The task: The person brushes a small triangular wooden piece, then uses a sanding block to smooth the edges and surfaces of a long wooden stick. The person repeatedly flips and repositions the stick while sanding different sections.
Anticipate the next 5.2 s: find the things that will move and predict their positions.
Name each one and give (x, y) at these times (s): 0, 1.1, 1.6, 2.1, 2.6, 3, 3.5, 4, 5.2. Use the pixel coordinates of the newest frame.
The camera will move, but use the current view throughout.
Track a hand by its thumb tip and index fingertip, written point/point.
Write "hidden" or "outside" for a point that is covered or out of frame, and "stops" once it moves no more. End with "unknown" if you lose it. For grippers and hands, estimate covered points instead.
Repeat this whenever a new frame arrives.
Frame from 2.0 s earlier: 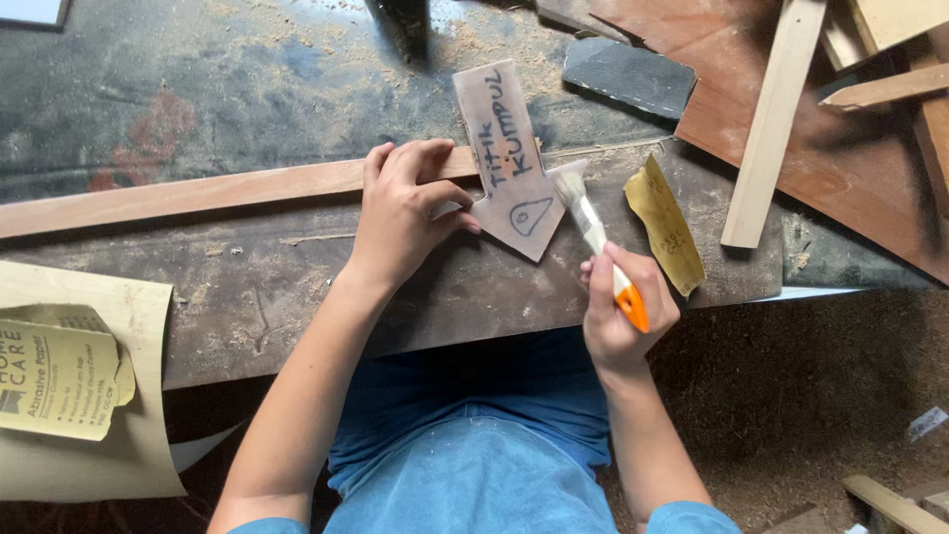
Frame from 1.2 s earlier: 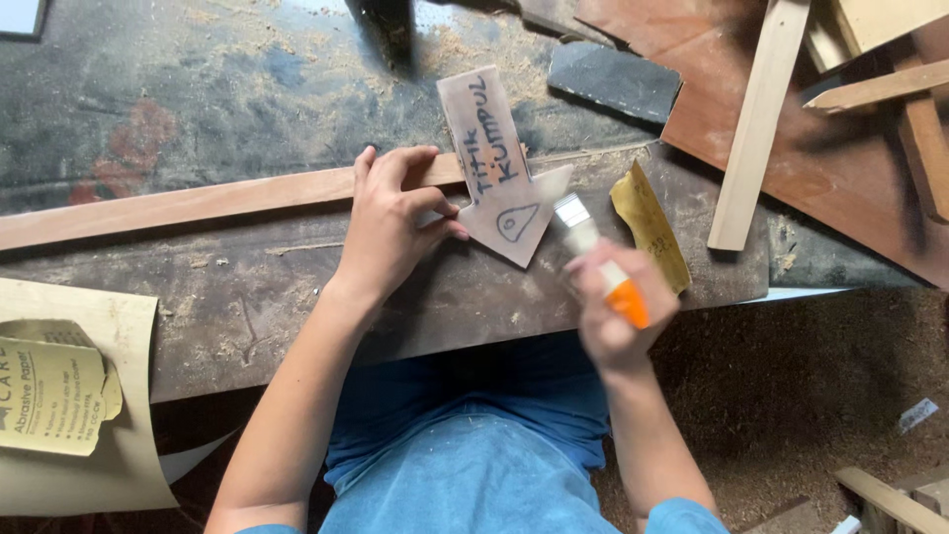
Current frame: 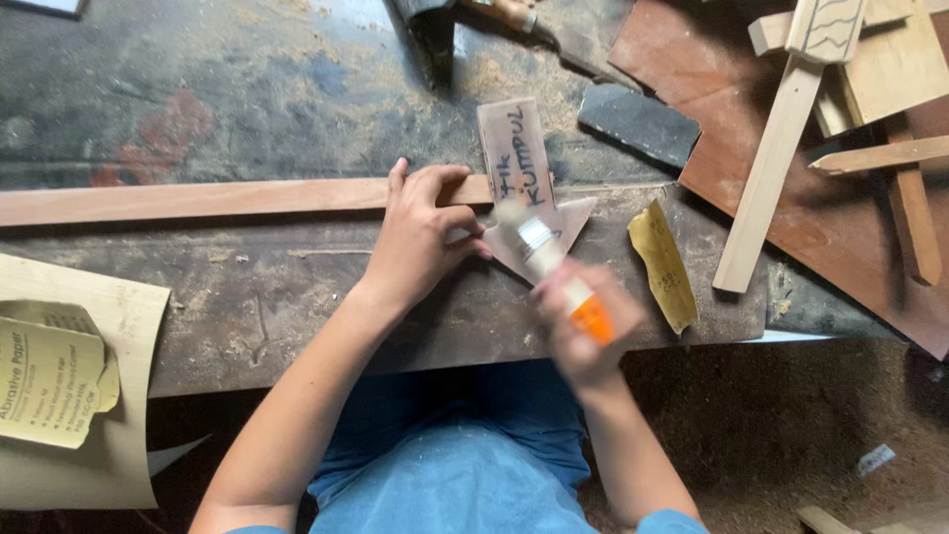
wooden arrow sign on a long stick: (341, 193) (335, 182) (334, 183) (337, 181) (349, 187) (357, 186) (361, 189) (361, 189) (351, 188)
paintbrush with white and orange handle: (552, 267) (562, 180) (509, 174) (567, 171) (617, 221) (605, 260) (592, 221) (567, 255) (619, 256)
left hand: (489, 252)/(470, 234) (488, 252)/(472, 231) (487, 250)/(473, 227) (486, 249)/(468, 224) (537, 289)/(513, 158) (537, 277)/(497, 161) (500, 242)/(496, 212) (502, 240)/(493, 184) (539, 325)/(528, 223)
right hand: (551, 282)/(548, 282) (554, 198)/(560, 184) (508, 180)/(509, 171) (572, 172)/(575, 188) (631, 219)/(630, 223) (621, 253)/(617, 260) (590, 223)/(599, 223) (580, 255)/(576, 255) (628, 256)/(637, 262)

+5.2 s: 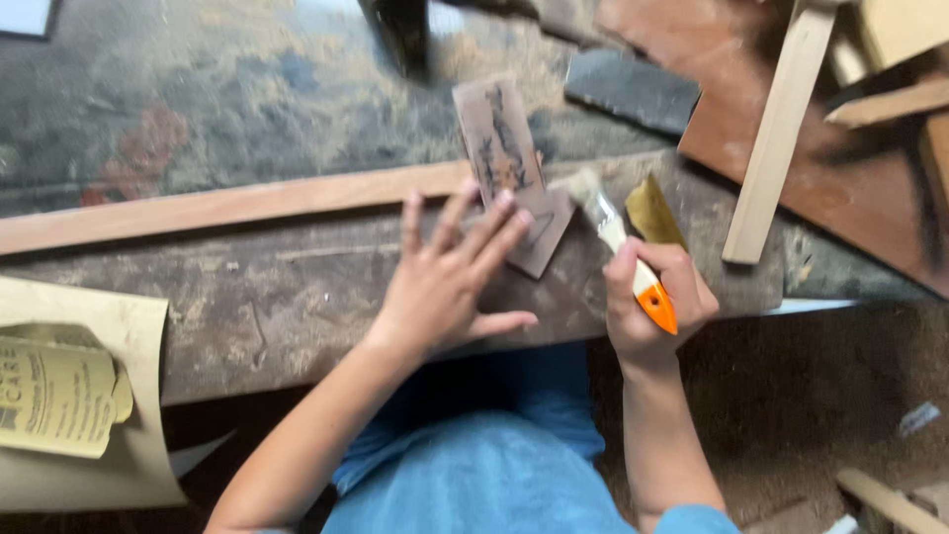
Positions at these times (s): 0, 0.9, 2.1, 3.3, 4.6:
wooden arrow sign on a long stick: (332, 193) (339, 193) (335, 192) (324, 185) (315, 177)
paintbrush with white and orange handle: (620, 246) (541, 306) (587, 295) (551, 289) (552, 176)
left hand: (539, 321)/(523, 215) (527, 304)/(507, 207) (531, 312)/(507, 222) (531, 308)/(504, 217) (527, 294)/(493, 191)
right hand: (629, 246)/(639, 252) (539, 318)/(548, 312) (587, 297)/(597, 301) (562, 294)/(567, 292) (555, 183)/(557, 187)

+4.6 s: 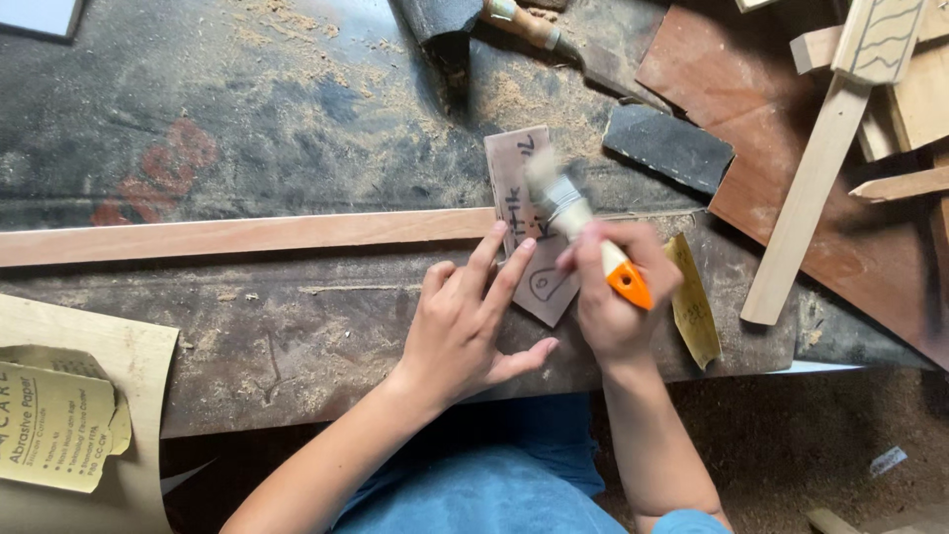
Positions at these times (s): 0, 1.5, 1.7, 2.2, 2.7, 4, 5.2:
wooden arrow sign on a long stick: (347, 228) (383, 266) (380, 277) (403, 258) (377, 267) (387, 254) (376, 263)
paintbrush with white and orange handle: (584, 231) (668, 378) (655, 394) (675, 381) (675, 349) (656, 321) (659, 349)
left hand: (552, 348)/(525, 244) (546, 359)/(540, 313) (588, 349)/(544, 277) (584, 340)/(574, 258) (575, 365)/(553, 280) (559, 366)/(525, 277) (558, 365)/(525, 278)
right hand: (587, 239)/(588, 242) (668, 400)/(676, 370) (657, 412)/(666, 384) (671, 390)/(680, 363) (680, 373)/(688, 349) (666, 348)/(666, 331) (672, 373)/(669, 368)

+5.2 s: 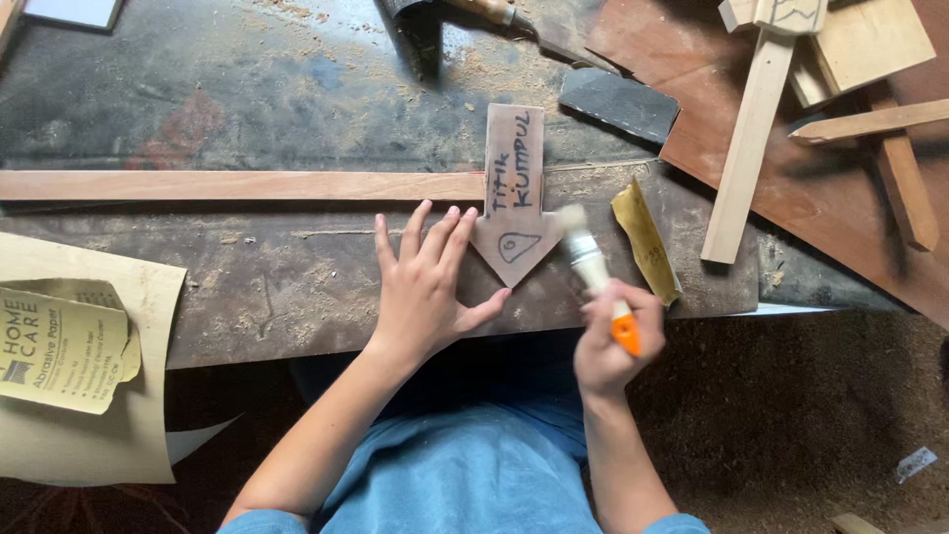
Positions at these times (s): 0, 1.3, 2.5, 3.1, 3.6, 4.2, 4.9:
paintbrush with white and orange handle: (598, 279) (539, 313) (589, 284) (567, 262) (575, 151) (572, 155) (558, 156)
left hand: (507, 297)/(469, 211) (496, 300)/(479, 221) (497, 287)/(478, 216) (500, 288)/(478, 216) (502, 286)/(474, 220) (497, 262)/(475, 232) (495, 255)/(452, 198)
right hand: (608, 297)/(610, 298) (556, 314)/(559, 314) (603, 293)/(605, 292) (577, 253)/(581, 253) (591, 141)/(590, 145) (584, 127)/(579, 144) (564, 134)/(564, 151)

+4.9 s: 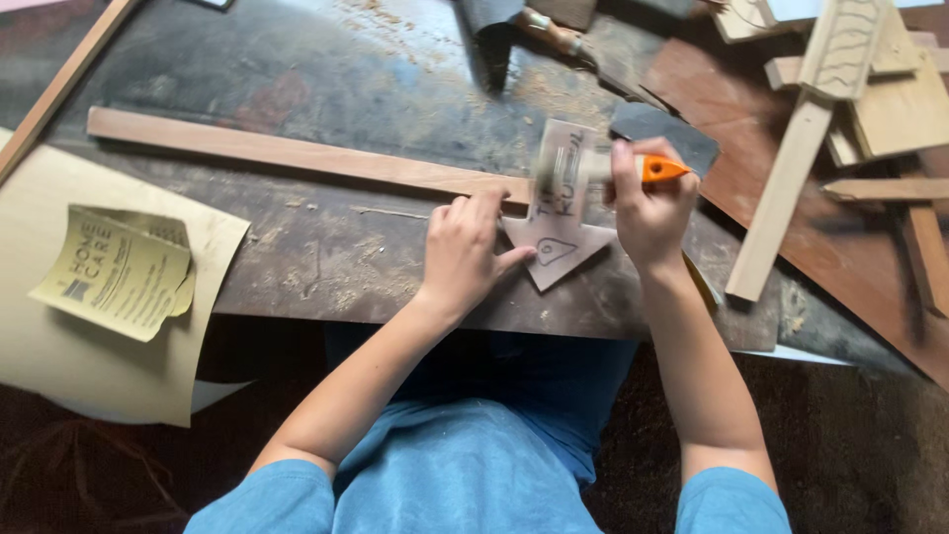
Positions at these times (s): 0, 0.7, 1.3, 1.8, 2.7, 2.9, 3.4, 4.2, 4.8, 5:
wooden arrow sign on a long stick: (385, 168) (392, 164) (404, 173) (411, 172) (438, 171) (440, 167) (451, 161) (404, 171) (468, 151) (490, 153)
paintbrush with white and orange handle: (608, 168) (601, 199) (633, 221) (654, 248) (751, 199) stops
dark gray sanding block: (666, 135) (666, 135) (666, 135) (666, 135) (666, 135) (666, 135) (671, 134) (629, 215) (744, 241) (730, 214)
curled yellow and gray sandpaper scrap: (697, 279) (700, 275) (700, 270) (706, 248) stops
left hand: (533, 253)/(502, 193) (533, 252)/(505, 180) (529, 237)/(516, 203) (598, 275)/(596, 238) (648, 255)/(651, 217) (640, 232)/(650, 190) (622, 182)/(620, 142) (494, 190)/(496, 173) (569, 145)/(562, 127) (590, 140)/(585, 126)
right hand: (622, 146)/(617, 162) (609, 199)/(606, 201) (626, 241)/(634, 215) (644, 279)/(661, 250) (678, 220)/(704, 200) (654, 204)/(665, 186) (647, 148)/(658, 132) (668, 203)/(669, 203) (802, 247)/(786, 247) (796, 212)/(778, 221)

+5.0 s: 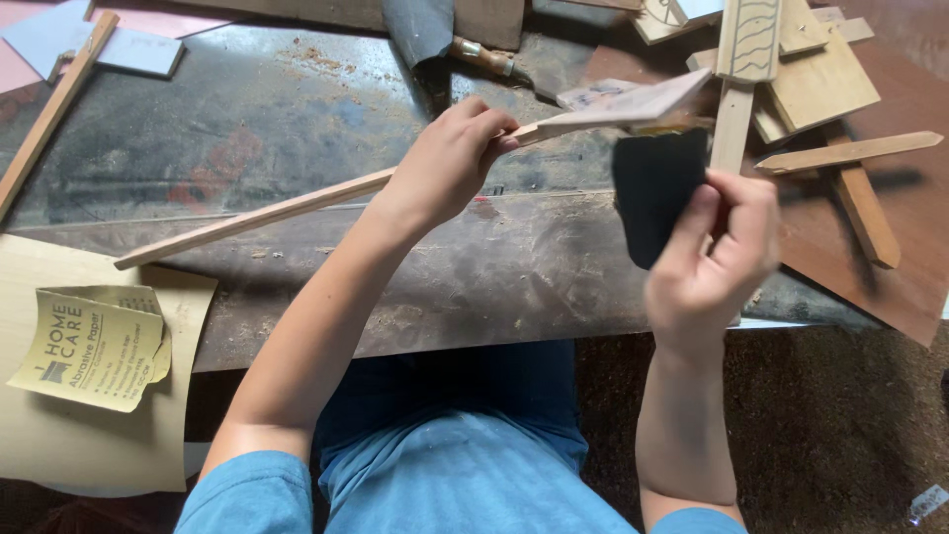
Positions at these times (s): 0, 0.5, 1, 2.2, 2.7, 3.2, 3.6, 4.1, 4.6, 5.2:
wooden arrow sign on a long stick: (423, 166) (437, 170) (431, 195) (390, 197) stops
dark gray sanding block: (657, 193) (705, 179) (662, 181) (558, 193) (553, 177) (559, 207) (558, 202) (556, 184) (558, 185) (570, 186)
left hand: (516, 140)/(512, 127) (536, 134)/(540, 136) (519, 206)/(517, 162) (516, 205)/(513, 181) (516, 202)/(515, 180) (515, 198)/(514, 176) (517, 197)/(515, 172) (517, 205)/(518, 184) stops
right hand: (709, 183)/(698, 193) (734, 172)/(712, 158) (665, 195)/(678, 169) (537, 241)/(544, 188) (531, 221)/(538, 177) (537, 233)/(540, 193) (540, 230)/(542, 187) (536, 227)/(541, 179) (543, 236)/(542, 189) (553, 230)/(555, 183)

